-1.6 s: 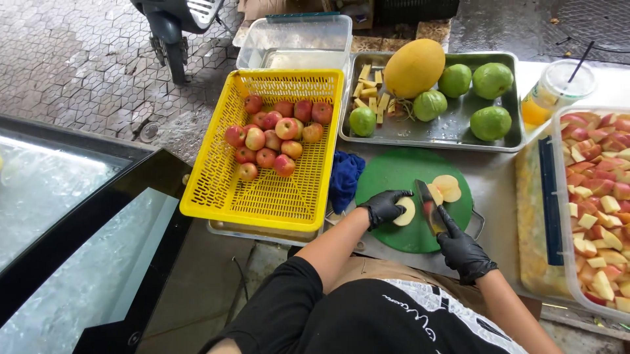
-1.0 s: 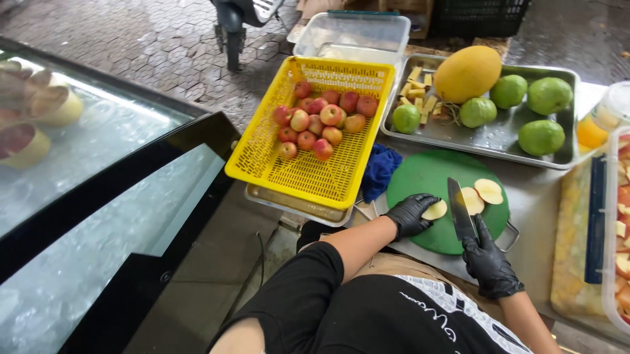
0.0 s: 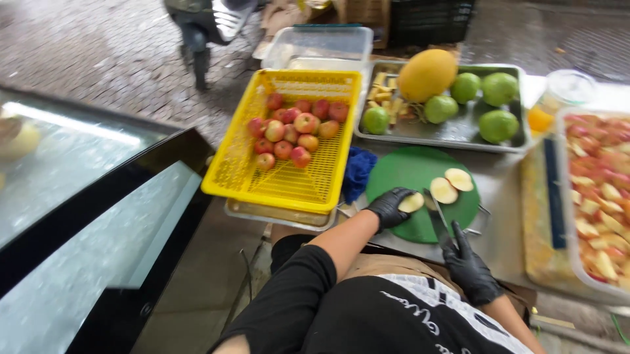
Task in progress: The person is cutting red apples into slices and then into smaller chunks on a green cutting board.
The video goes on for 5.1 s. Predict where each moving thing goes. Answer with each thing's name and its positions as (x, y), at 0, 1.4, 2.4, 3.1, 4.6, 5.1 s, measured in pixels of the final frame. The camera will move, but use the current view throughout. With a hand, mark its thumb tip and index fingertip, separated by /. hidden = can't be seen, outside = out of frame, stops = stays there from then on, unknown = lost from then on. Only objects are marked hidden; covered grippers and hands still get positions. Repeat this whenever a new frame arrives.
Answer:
kitchen knife with black handle: (439, 221) (423, 198) stops
lidded plastic cup of orange drink with straw: (559, 99) (559, 99) (550, 87) (493, 47) hidden hidden
round apple slice with core: (411, 203) (392, 194) (404, 209) (406, 209) (401, 204) (402, 203)
left hand: (408, 214)/(414, 192) (395, 214)/(388, 171) (410, 226)/(400, 190) (412, 230)/(406, 193) (407, 223)/(403, 186) (406, 223)/(403, 187)
right hand: (448, 252)/(460, 226) (434, 235)/(432, 207) (544, 74)/(534, 68) (521, 75)/(533, 46) unknown

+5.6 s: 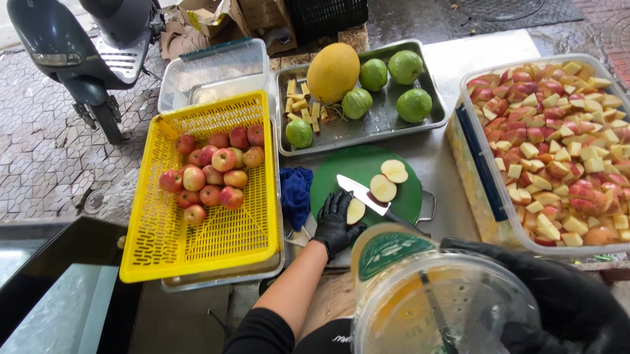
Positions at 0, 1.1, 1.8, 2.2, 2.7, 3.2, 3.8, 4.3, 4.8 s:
kitchen knife with black handle: (374, 203) (374, 203) (377, 187) (394, 183) (388, 186) (381, 194) (359, 200) (355, 197) (353, 198)
lidded plastic cup of orange drink with straw: (433, 295) (463, 68) hidden hidden hidden (415, 108) stops
round apple slice with core: (355, 210) (355, 211) (364, 203) (363, 198) (360, 198) (351, 198) stops
left hand: (363, 227)/(350, 193) (363, 228)/(354, 194) (372, 216)/(360, 184) (371, 211)/(359, 180) (366, 211)/(354, 181) (353, 213)/(337, 190) stops
right hand: (552, 308)/(518, 254) (450, 73)/(438, 72) (399, 203)/(392, 188) (413, 201)/(406, 185) (410, 203)/(411, 190) (402, 219)/(398, 190) (389, 225)/(374, 199) stops

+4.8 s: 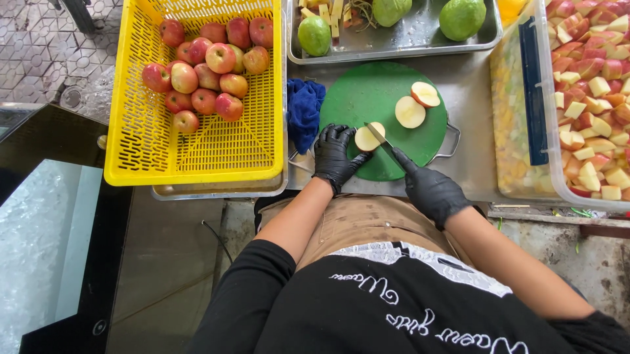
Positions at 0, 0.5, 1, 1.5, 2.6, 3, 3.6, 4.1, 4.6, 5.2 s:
kitchen knife with black handle: (383, 141) (376, 137) (412, 139) (390, 151) (363, 145) (383, 153) (420, 144) (435, 132) (438, 137) (452, 132)
round apple slice with core: (369, 137) (364, 133) (355, 139) (358, 147) (358, 142) (369, 147) (365, 143) (390, 152) (394, 150) (403, 138)
apple core strip: hidden hidden hidden hidden hidden (348, 74) (368, 46) stops
left hand: (369, 154)/(354, 129) (371, 150)/(354, 126) (357, 154)/(347, 118) (357, 164)/(347, 125) (363, 159)/(345, 137) (361, 83)/(336, 74) (363, 129)/(363, 113) (386, 150)/(387, 136) (397, 151)/(406, 129) (409, 143)/(423, 123)
right hand: (411, 180)/(397, 146) (402, 178)/(386, 140) (420, 166)/(419, 136) (411, 185)/(403, 153) (391, 182)/(378, 150) (399, 184)/(393, 152) (431, 184)/(431, 150) (446, 150)/(441, 139) (456, 141)/(464, 167) (464, 165)/(462, 143)

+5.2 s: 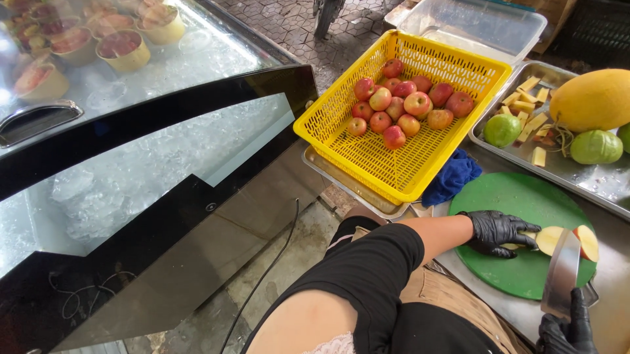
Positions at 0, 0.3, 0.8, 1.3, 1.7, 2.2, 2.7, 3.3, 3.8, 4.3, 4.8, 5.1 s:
kitchen knife with black handle: (562, 277) (550, 280) (504, 262) (495, 251) (483, 251) (483, 248) (480, 245) (585, 283) outside outside outside outside
round apple slice with core: (512, 244) (498, 243) (478, 238) (487, 235) (482, 237) (484, 235) (485, 233) (514, 242) (575, 253) hidden hidden hidden
left hand: (510, 256)/(535, 248) (496, 260)/(508, 237) (461, 251)/(467, 225) (464, 243)/(466, 222) (464, 245)/(460, 224) (462, 246)/(455, 230) (461, 244)/(453, 219) (507, 244)/(506, 234) (553, 247)/(555, 240) outside outside outside
right hand: (557, 316)/(567, 294) (536, 323)/(564, 297) (505, 305)/(517, 274) (499, 295)/(505, 258) (496, 294)/(497, 258) (496, 294)/(497, 258) (496, 299)/(492, 262) (561, 345)/(582, 311) outside outside outside outside

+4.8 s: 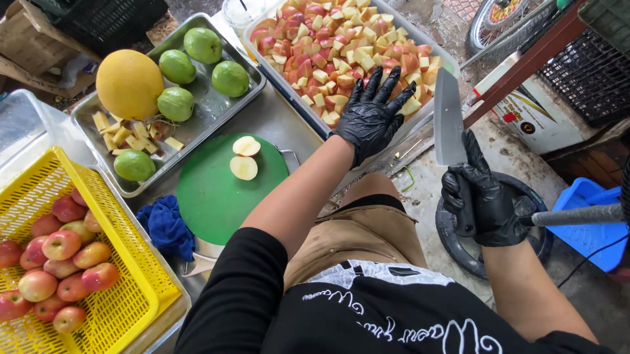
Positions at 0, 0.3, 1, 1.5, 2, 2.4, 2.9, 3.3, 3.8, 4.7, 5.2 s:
kitchen knife with black handle: (450, 128) (432, 133) (433, 129) (458, 136) (290, 184) (255, 207) (239, 211) (231, 209) (240, 216) (248, 204) (235, 209)
red-skinned apple half: (243, 167) (243, 167) (243, 167) (242, 179) (241, 191) (247, 209) stops
left hand: (399, 120)/(412, 86) (408, 125)/(405, 81) (409, 152)/(411, 107) (264, 126)/(230, 103) (231, 197)/(233, 191) (225, 206)/(219, 210) (243, 225)/(229, 221) (244, 226)/(231, 221) (243, 228)/(232, 224) (250, 219)/(229, 206) (245, 224)/(230, 217)
right hand: (464, 171)/(464, 135) (446, 171)/(451, 135) (449, 167)/(440, 151) (476, 181)/(468, 162) (328, 208)/(312, 179) (284, 220)/(265, 203) (276, 222)/(251, 207) (272, 226)/(245, 208) (277, 227)/(250, 211) (284, 217)/(259, 198) (275, 219)/(246, 204)

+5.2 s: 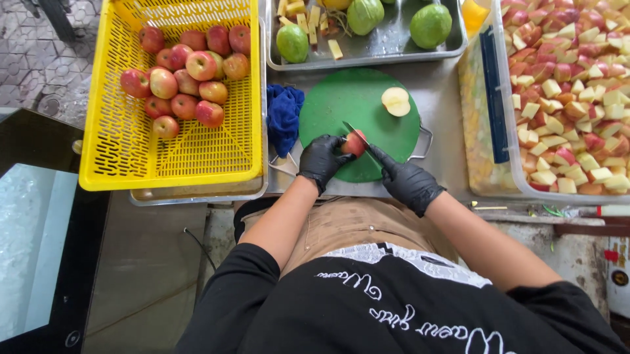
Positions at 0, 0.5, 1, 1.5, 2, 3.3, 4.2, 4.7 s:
kitchen knife with black handle: (360, 140) (359, 140) (361, 148) (356, 133) (403, 148) hidden outside outside
red-skinned apple half: (354, 144) (357, 142) (358, 145) (354, 141) (364, 138) (566, 62) hidden hidden
left hand: (353, 158)/(344, 141) (354, 159)/(343, 145) (353, 158)/(340, 152) (349, 155)/(338, 149) (369, 143)/(345, 95) (576, 69)/(598, 49) outside outside
right hand: (386, 175)/(373, 143) (386, 176)/(373, 145) (390, 180)/(374, 149) (381, 167)/(370, 139) (416, 173)/(414, 152) (530, 129)/(535, 103) outside outside

